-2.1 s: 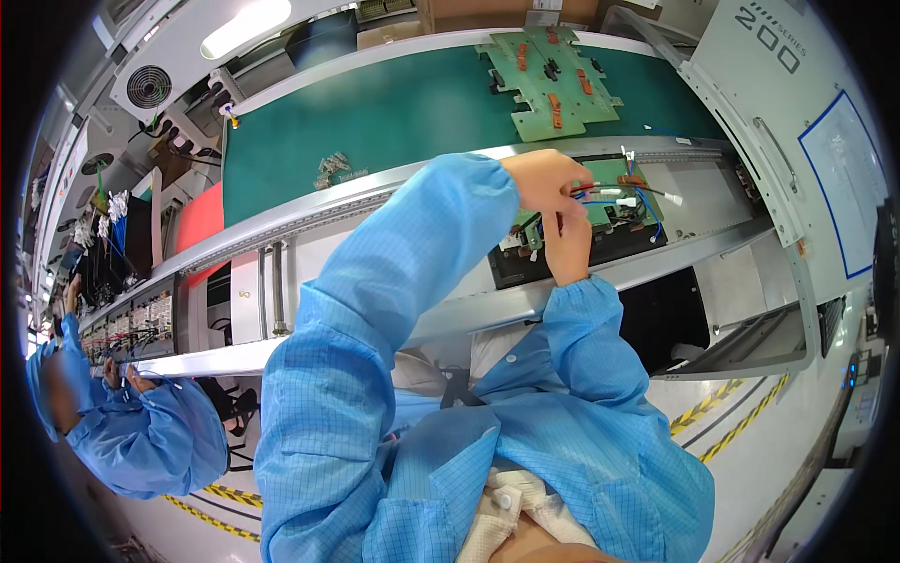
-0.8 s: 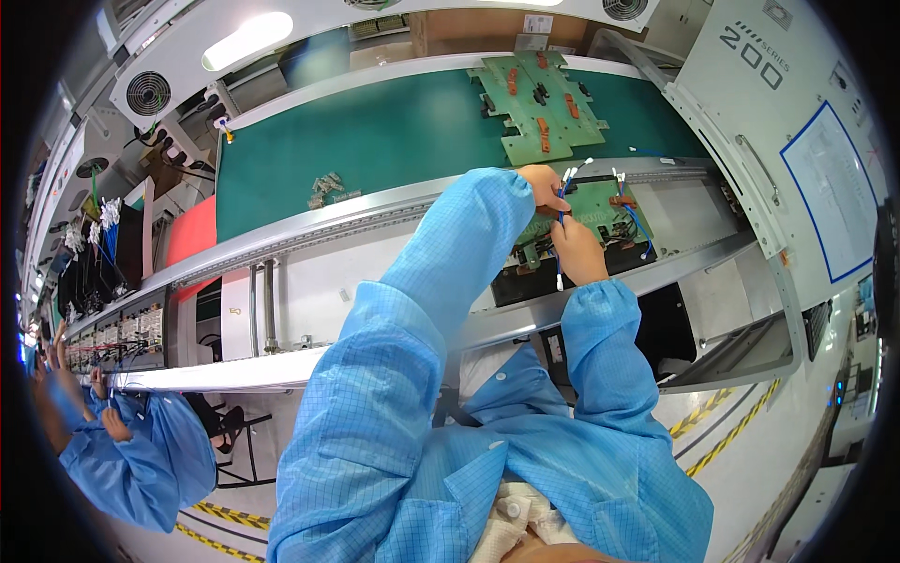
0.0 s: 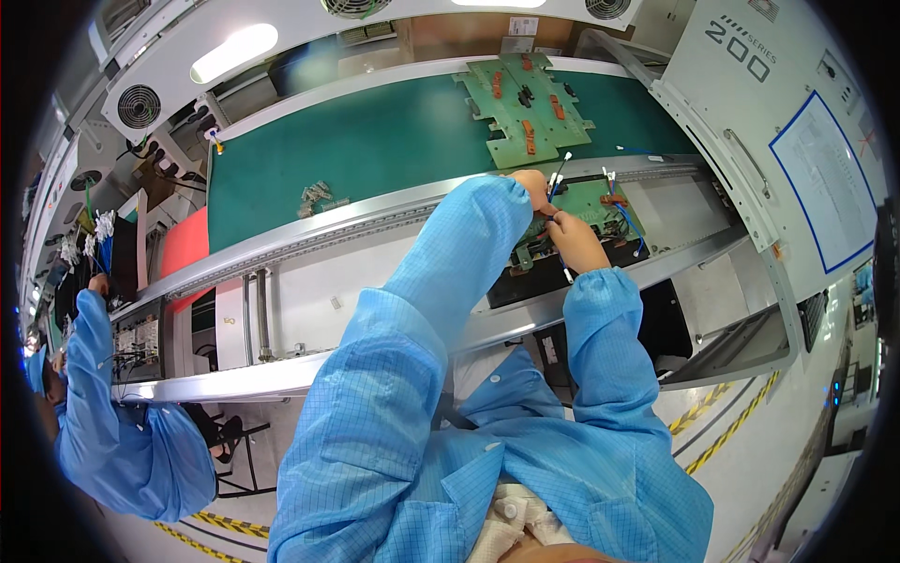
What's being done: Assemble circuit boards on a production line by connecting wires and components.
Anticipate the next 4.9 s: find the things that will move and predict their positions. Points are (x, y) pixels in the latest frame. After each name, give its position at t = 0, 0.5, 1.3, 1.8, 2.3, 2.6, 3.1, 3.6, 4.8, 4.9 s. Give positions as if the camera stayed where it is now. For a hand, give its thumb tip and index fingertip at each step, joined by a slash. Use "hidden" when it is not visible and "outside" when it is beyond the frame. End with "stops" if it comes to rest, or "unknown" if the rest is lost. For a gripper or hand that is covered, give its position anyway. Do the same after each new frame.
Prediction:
bunch of colored wires with white connectors: (551, 204) (556, 229) (589, 217) (595, 213) (585, 206) (586, 208) (591, 206) (590, 207) (581, 212) (582, 211)
left hand: (551, 214)/(529, 205) (533, 214)/(538, 204) (579, 210)/(582, 204) (594, 210)/(587, 203) (569, 226)/(570, 220) (567, 235)/(565, 230) (557, 245)/(556, 239) (510, 226)/(518, 222) (401, 232)/(409, 231) (401, 233)/(409, 232)
right hand: (547, 221)/(550, 224) (547, 228)/(553, 230) (583, 218)/(588, 226) (584, 158)/(588, 154) (571, 159)/(566, 152) (573, 166)/(567, 158) (580, 169)/(568, 171) (592, 174)/(590, 171) (600, 225)/(601, 245) (599, 225)/(604, 246)

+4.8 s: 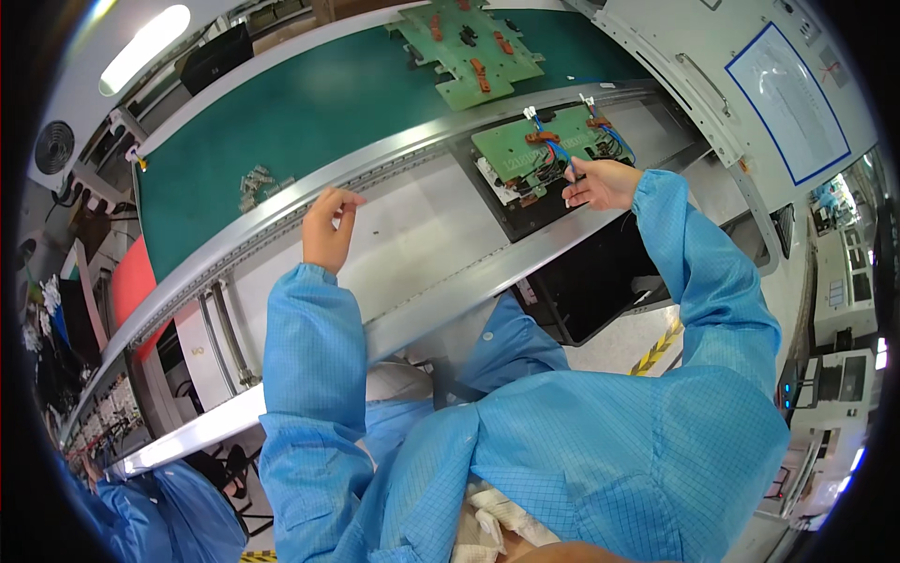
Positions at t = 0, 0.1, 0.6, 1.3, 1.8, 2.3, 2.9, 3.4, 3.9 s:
black circuit board tray with green cover: (551, 163) (551, 163) (551, 163) (551, 163) (567, 153) (629, 128) (572, 129) stops
black tray with two wired circuit boards: hidden hidden hidden hidden hidden hidden (118, 473) (118, 473) (122, 433)
left hand: (349, 205)/(359, 202) (350, 206)/(358, 203) (344, 206)/(352, 205) (349, 212)/(349, 222) (351, 216)/(348, 232) (355, 213)/(352, 227) (337, 337)/(335, 331) (271, 406)/(264, 388) (175, 421)/(158, 424)
right hand: (571, 158)/(575, 179) (569, 157)/(579, 180) (571, 170)/(563, 181) (483, 272)/(473, 244) (493, 235)/(503, 211) (583, 171)/(584, 166) (433, 227)/(433, 225) (378, 276)/(378, 278) (389, 250)/(385, 254)

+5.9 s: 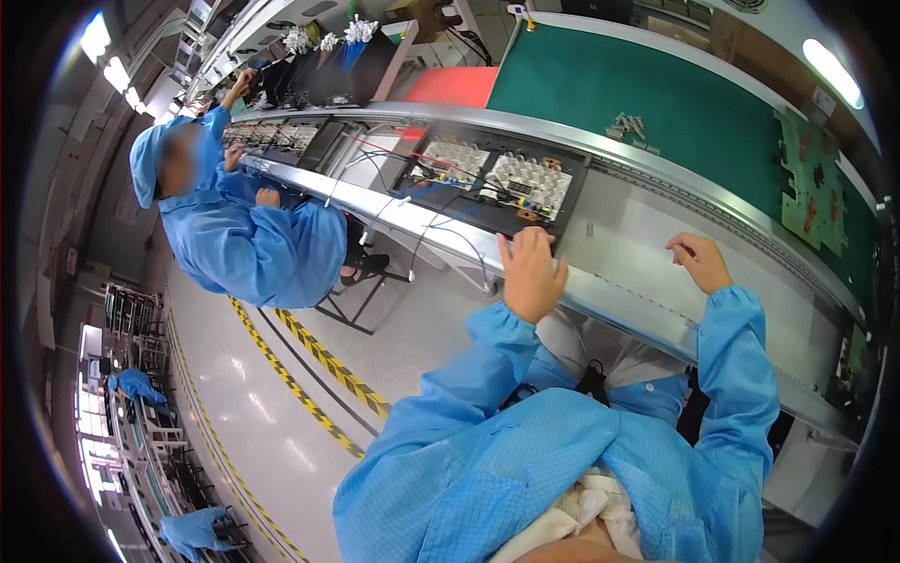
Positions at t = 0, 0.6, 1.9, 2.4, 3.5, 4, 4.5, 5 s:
black tray with two wired circuit boards: (492, 183) (597, 211) (609, 239) (601, 243) (614, 220) stops
green cover plate with orange latches: (799, 177) (799, 177) (799, 177) (799, 177) (766, 148) (764, 134) (637, 112) (619, 148)
bunch of red, blue and black wires: (401, 166) (401, 166) (513, 205) (504, 235) (533, 197) stops
left hand: (558, 258)/(545, 239) (684, 354)/(692, 308) (498, 225)/(495, 220) (480, 254)/(495, 246) (484, 209)/(490, 185) (451, 213)/(462, 206) (525, 80)/(522, 80) (522, 114)/(532, 112)
right hand: (679, 251)/(674, 252) (685, 268)/(685, 277) (703, 304)/(705, 304) (707, 306)/(705, 301) (761, 174)/(755, 180) (797, 204)/(786, 193) (742, 161)/(723, 163) (721, 197)/(710, 197)

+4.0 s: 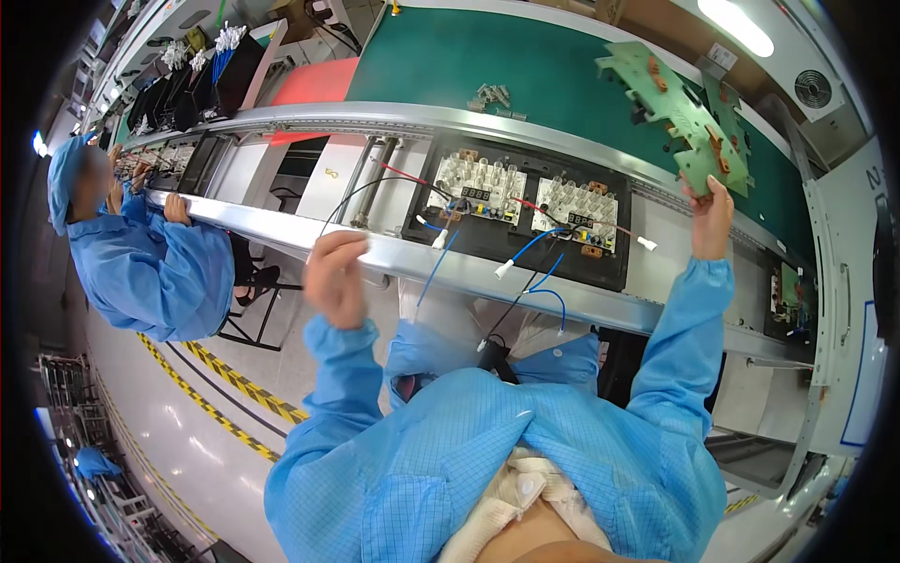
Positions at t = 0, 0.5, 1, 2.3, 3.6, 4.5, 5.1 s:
green cover plate with orange latches: (675, 118) (543, 110) (523, 151) (520, 192) (532, 198) (536, 228) (545, 263)
left hand: (344, 250)/(355, 239) (412, 83)/(407, 83) (408, 122)/(419, 117) (423, 160)/(412, 161) (426, 159)/(422, 153) (426, 192)/(425, 133) (440, 245)/(461, 173)
right hand: (709, 178)/(696, 168) (655, 148)/(633, 151) (630, 183)/(617, 182) (629, 214)/(616, 224) (638, 224)/(627, 234) (662, 215)/(663, 185) (625, 235)/(617, 209)

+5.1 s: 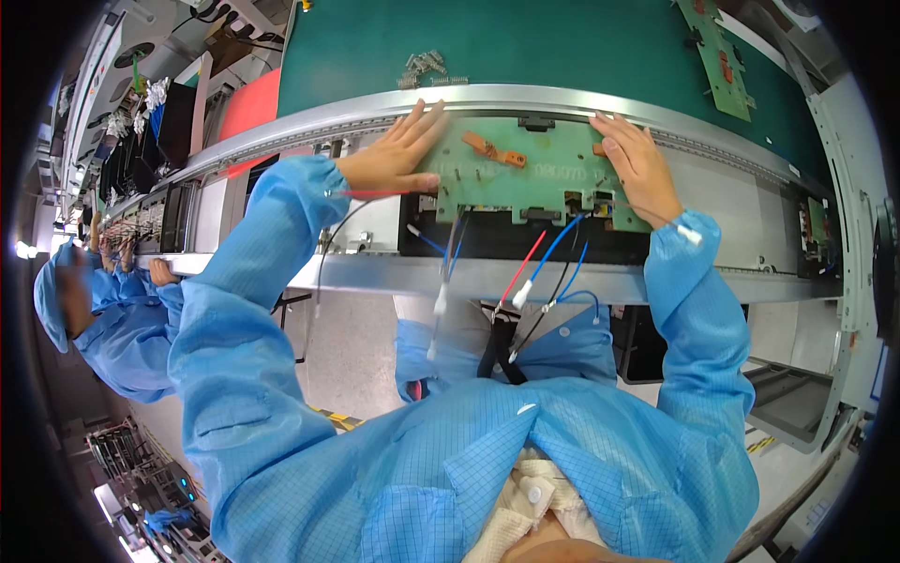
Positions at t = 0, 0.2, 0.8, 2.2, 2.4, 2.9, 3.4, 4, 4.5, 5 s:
green cover plate with orange latches: (532, 172) (536, 185) (541, 128) stops
bunch of red, blue and black wires: (565, 242) (565, 242) (565, 242) (586, 173) (590, 165) (588, 135) (604, 117) (637, 132) stops
left hand: (438, 187)/(443, 119) (438, 201)/(445, 129) (422, 143)/(439, 128) (564, 183)/(578, 156) (574, 167)/(594, 162) (589, 137)/(580, 139) (611, 126)/(594, 121) (640, 153)/(617, 149) (644, 144)/(622, 144) (637, 137)/(611, 119)
right hand: (609, 143)/(596, 123) (613, 155)/(601, 133) (638, 199)/(628, 156) (575, 161)/(571, 154) (580, 160)/(579, 159) (582, 154)/(575, 138) (583, 134)/(588, 145) (606, 156)/(603, 155) (617, 153)/(621, 161) (630, 142)/(638, 158)

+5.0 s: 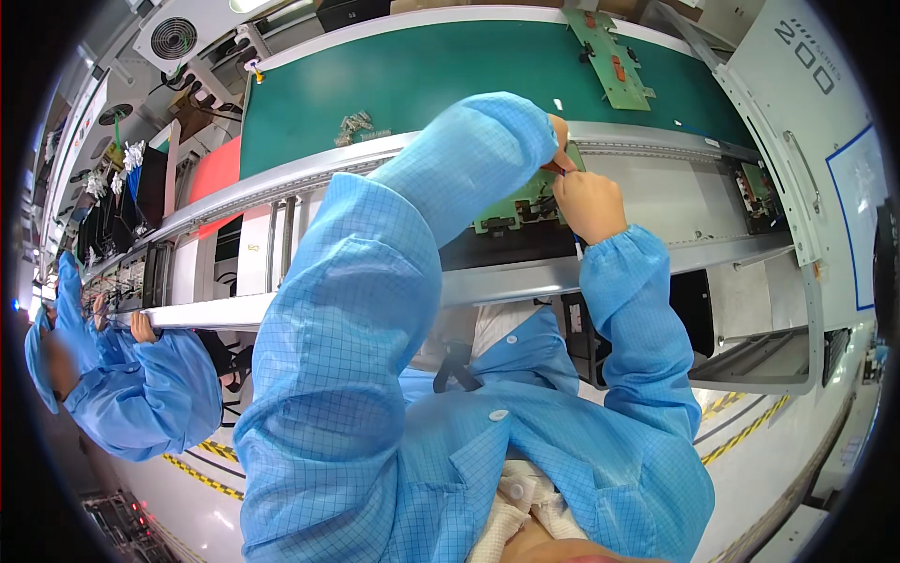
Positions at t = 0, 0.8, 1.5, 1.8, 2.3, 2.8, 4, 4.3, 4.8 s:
bunch of red, blue and black wires: (565, 169) hidden hidden (571, 168) (600, 191) stops
bunch of red, blue and black wires: (357, 312) (357, 312) (357, 312) (357, 312) (357, 312) (469, 255) (497, 219) (492, 213) (493, 212)
left hand: (573, 173)/(544, 160) (578, 195)/(556, 180) (565, 177)/(568, 166) (560, 167)/(567, 158) (345, 173)/(368, 135) (438, 243)/(452, 206) (485, 209)/(483, 202) (473, 211)/(464, 211) (507, 223)/(498, 189)
right hand: (563, 183)/(575, 197) (572, 217)/(580, 230) (557, 185)/(560, 189) (549, 179)/(559, 187) (538, 241)/(529, 202) (499, 251)/(497, 235) (511, 207)/(504, 203) (484, 213)/(488, 197) (494, 214)/(501, 211)

